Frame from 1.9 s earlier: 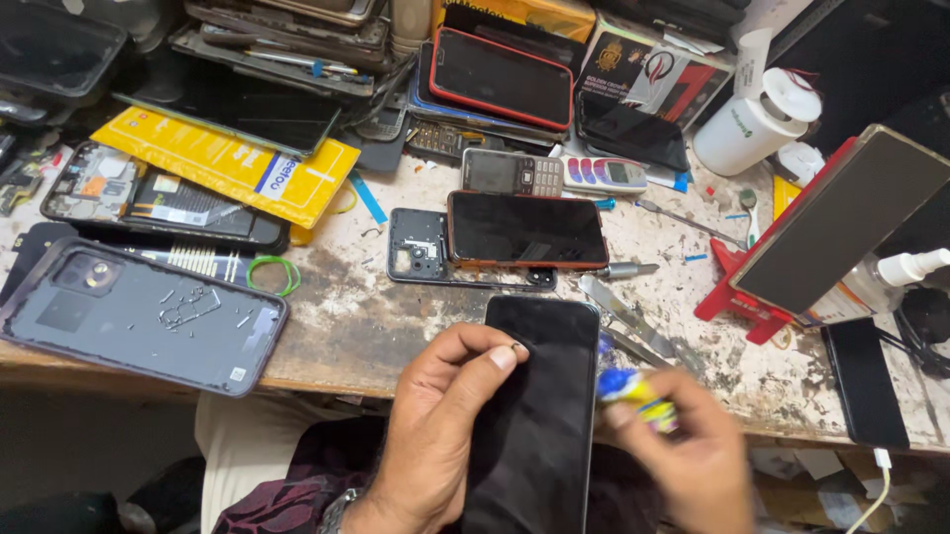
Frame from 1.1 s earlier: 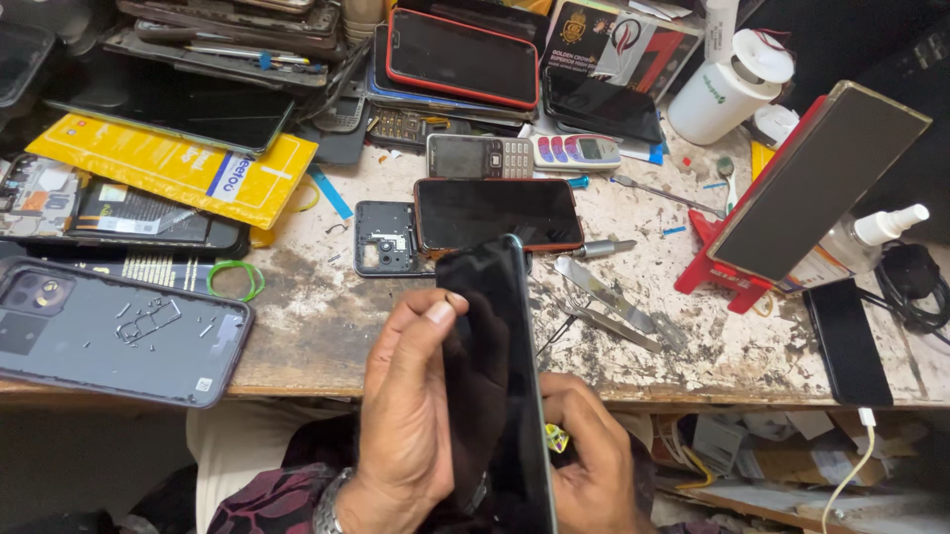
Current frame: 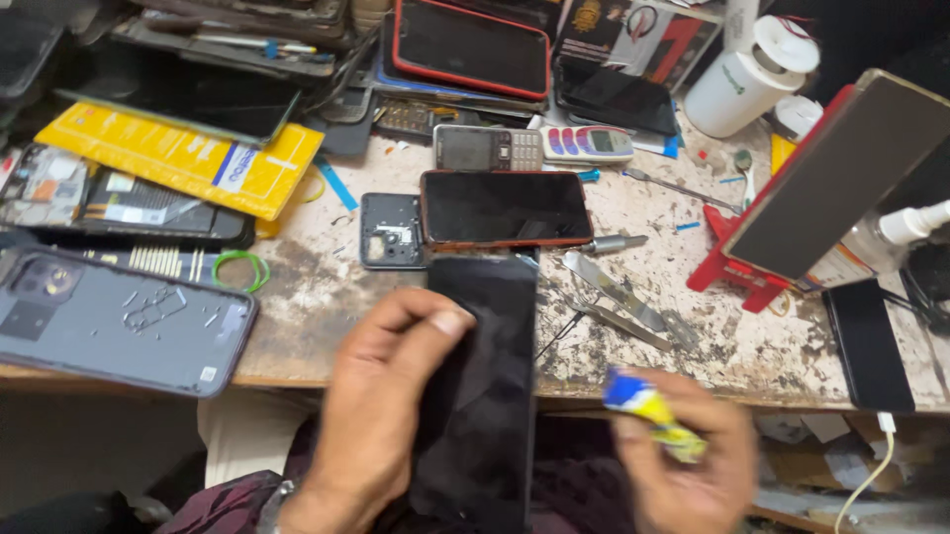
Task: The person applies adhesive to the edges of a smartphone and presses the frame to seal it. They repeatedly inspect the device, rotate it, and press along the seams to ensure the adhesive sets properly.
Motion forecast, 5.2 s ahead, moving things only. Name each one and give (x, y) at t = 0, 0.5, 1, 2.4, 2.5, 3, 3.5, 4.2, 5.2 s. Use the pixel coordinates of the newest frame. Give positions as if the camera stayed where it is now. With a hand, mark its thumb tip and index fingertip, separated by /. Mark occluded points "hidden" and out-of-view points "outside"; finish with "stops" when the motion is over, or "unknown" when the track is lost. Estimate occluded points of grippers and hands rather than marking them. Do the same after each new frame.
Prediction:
black smartphone with light blue frame: (475, 398) (511, 487) (513, 494) (517, 488) (517, 488) (519, 487) (519, 487) (508, 488) (463, 426)
yellow glue tube with blue nozzle: (653, 415) (606, 483) (567, 480) (571, 470) (571, 473) (573, 465) (576, 464) (645, 370) (561, 452)
small blue glue cap: hidden (441, 469) hidden (446, 476) (447, 475) (447, 472) (449, 472) (444, 469) (474, 385)
tiny curved frame fragment: hidden hidden (513, 430) (515, 429) (515, 429) (516, 430) (518, 428) (510, 431) (410, 340)
left hand: (447, 328)/(452, 324) (500, 445)/(502, 445) (501, 443)/(510, 446) (506, 446)/(513, 449) (506, 446)/(512, 449) (507, 445)/(513, 447) (509, 445)/(515, 447) (501, 452)/(504, 448) (406, 352)/(422, 355)
right hand: (624, 416)/(658, 411) (592, 483)/(616, 455) (562, 475)/(578, 456) (567, 467)/(581, 448) (568, 470)/(581, 451) (566, 464)/(583, 445) (568, 461)/(586, 445) (636, 387)/(677, 364) (547, 465)/(594, 442)

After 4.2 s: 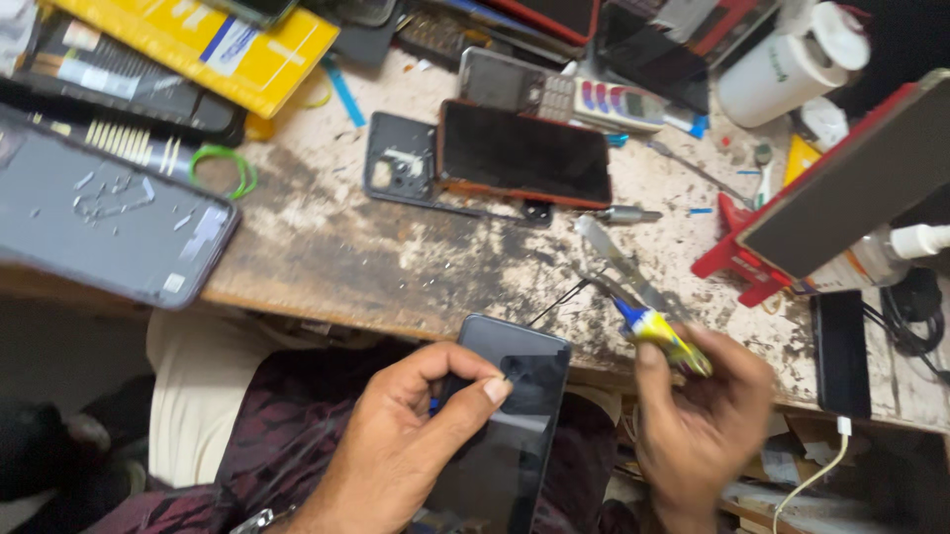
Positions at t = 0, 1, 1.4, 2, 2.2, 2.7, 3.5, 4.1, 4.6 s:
black smartphone with light blue frame: (499, 433) (472, 362) (468, 370) (463, 375) (462, 373) (465, 390) (492, 383) (522, 397) (525, 412)
yellow glue tube with blue nozzle: (662, 337) (562, 405) (537, 417) (529, 416) (528, 419) (529, 423) (691, 283) stops
small blue glue cap: (435, 403) (483, 322) (480, 333) (477, 339) (474, 338) (558, 293) (660, 239) stops
tiny curved frame fragment: (509, 377) (428, 259) (419, 279) (412, 289) (411, 291) hidden hidden (543, 403) (538, 421)
left hand: (497, 396)/(499, 393) (422, 271)/(439, 278) (419, 287)/(430, 299) (415, 297)/(427, 305) (414, 300)/(427, 305) (409, 341)/(414, 340) (469, 331)/(473, 324) (526, 414)/(516, 401) (527, 440)/(527, 415)
right hand: (645, 353)/(696, 336) (544, 416)/(603, 400) (517, 417)/(577, 415) (510, 419)/(565, 417) (508, 426)/(566, 421) (506, 427)/(562, 429) (685, 290)/(715, 280) (637, 395)/(652, 380) (549, 429)/(559, 412)

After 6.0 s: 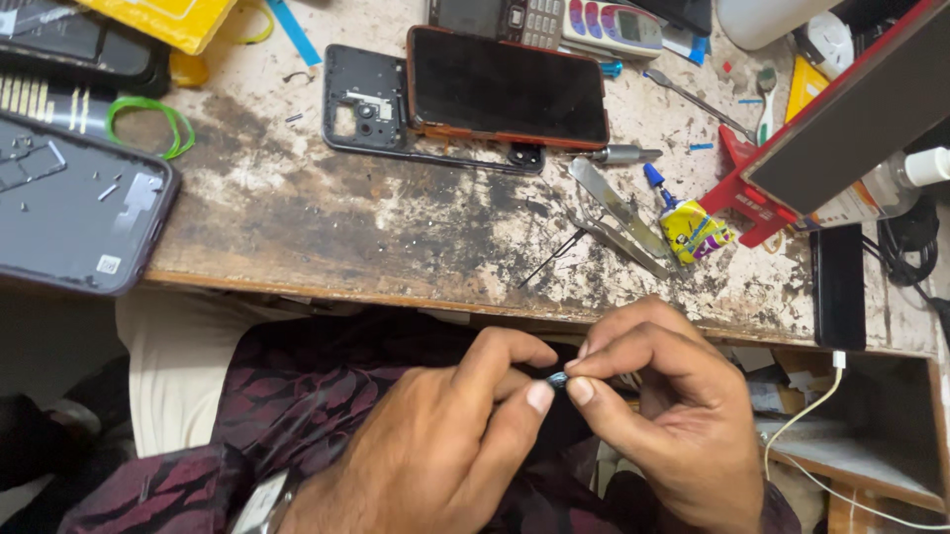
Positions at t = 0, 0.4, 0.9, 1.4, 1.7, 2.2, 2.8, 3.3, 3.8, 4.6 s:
black smartphone with light blue frame: (555, 433) (561, 431) (567, 426) (554, 426) (553, 426) (541, 420) (525, 418) (532, 428) (535, 426) (520, 420)
tiny curved frame fragment: (557, 378) (561, 375) (567, 371) (558, 367) (562, 368) (556, 363) (540, 356) (548, 371) (547, 369) hidden
left hand: (531, 403)/(530, 360) (546, 376)/(532, 383) (550, 376)/(535, 380) (539, 370)/(524, 383) (540, 369)/(522, 382) (539, 363)/(523, 377) (527, 358)/(506, 373) (532, 377)/(512, 393) (526, 375)/(512, 398) (511, 374)/(521, 382)
right hand: (572, 390)/(583, 376) (578, 391)/(581, 373) (585, 391)/(589, 375) (584, 384)/(580, 372) (585, 383)/(588, 368) (584, 379)/(581, 363) (571, 384)/(572, 361) (560, 380)/(597, 347) (577, 379)/(583, 337) (572, 379)/(557, 360)

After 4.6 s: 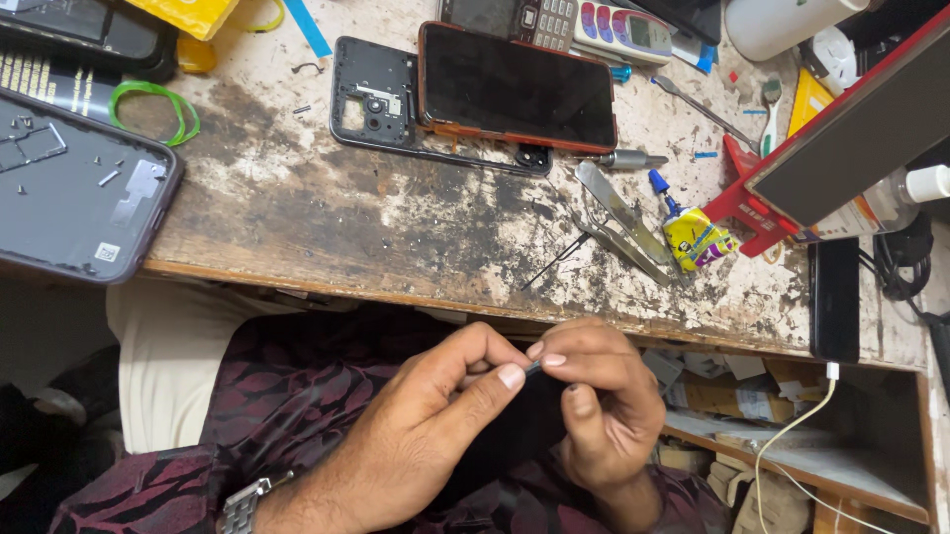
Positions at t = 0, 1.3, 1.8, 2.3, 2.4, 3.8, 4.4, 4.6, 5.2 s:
black smartphone with light blue frame: (520, 424) (470, 364) (524, 348) (499, 362) (494, 354) (494, 378) (485, 367) (490, 365) (502, 377)
left hand: (512, 377)/(521, 386) (420, 293)/(440, 285) (397, 348)/(441, 307) (432, 365)/(445, 338) (427, 362)/(438, 332) (424, 383)/(435, 359) (447, 386)/(450, 348) (461, 392)/(465, 331) (481, 432)/(492, 315)
right hand: (573, 385)/(558, 365) (511, 436)/(516, 381) (596, 377)/(606, 344) (567, 385)/(595, 350) (567, 386)/(595, 348) (570, 391)/(603, 352) (564, 372)/(576, 338) (562, 362)/(572, 331) (572, 359)/(568, 330)

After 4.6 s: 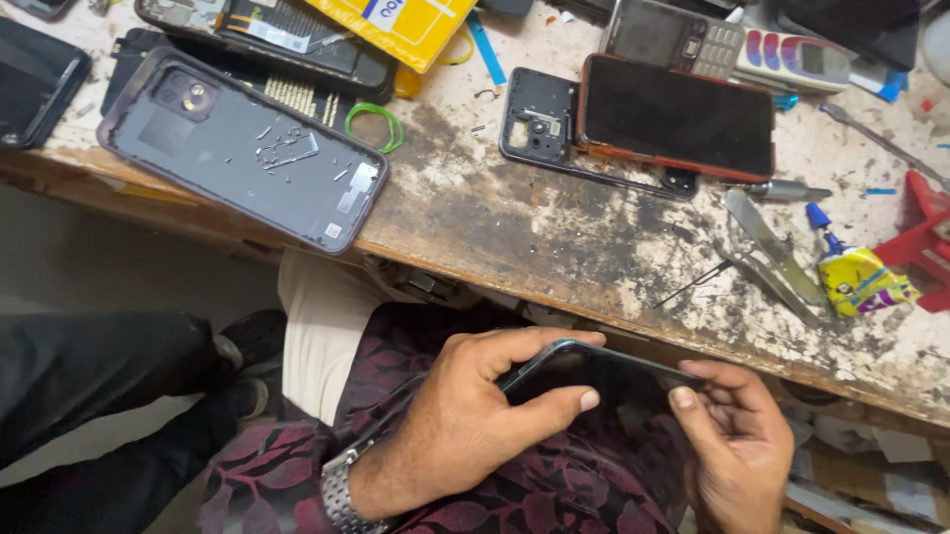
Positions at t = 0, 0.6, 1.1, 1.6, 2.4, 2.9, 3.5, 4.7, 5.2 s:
black smartphone with light blue frame: (606, 383) (618, 397) (620, 400) (605, 384) (592, 389) (564, 366) (565, 370) (577, 370) (596, 386)
left hand: (588, 400)/(595, 344) (606, 442)/(624, 332) (573, 410)/(612, 338) (601, 408)/(619, 342) (585, 409)/(608, 365) (567, 372)/(587, 331) (524, 318)/(560, 322) (516, 321)/(550, 320) (580, 389)/(597, 350)
right hand: (677, 395)/(693, 365) (690, 394)/(688, 364) (681, 389)/(674, 359) (634, 388)/(623, 357) (600, 403)/(593, 371) (580, 414)/(580, 375) (594, 422)/(600, 400) (626, 418)/(629, 392) (655, 334)/(674, 279)

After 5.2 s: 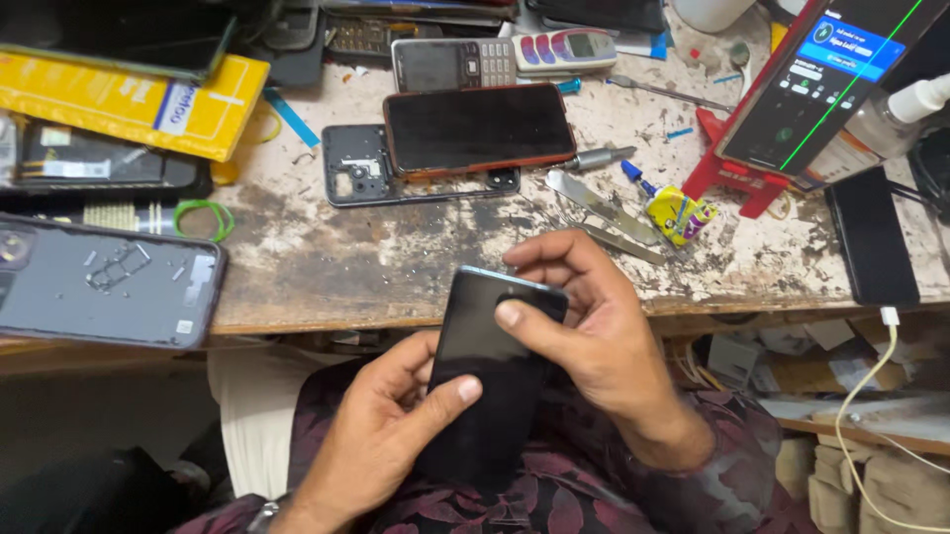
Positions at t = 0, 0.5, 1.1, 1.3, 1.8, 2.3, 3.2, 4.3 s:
black smartphone with light blue frame: (487, 378) (461, 358) (465, 353) (464, 351) (474, 346) (495, 341) (509, 342) (525, 351)
left hand: (473, 386)/(485, 345) (439, 345)/(462, 310) (446, 350)/(465, 308) (444, 356)/(457, 318) (454, 360)/(453, 315) (471, 363)/(468, 327) (474, 366)/(467, 333) (488, 384)/(488, 357)
right hand: (518, 314)/(520, 261) (520, 355)/(508, 276) (521, 363)/(511, 288) (523, 364)/(515, 290) (530, 357)/(525, 290) (547, 358)/(553, 295) (552, 360)/(556, 315) (562, 358)/(558, 339)

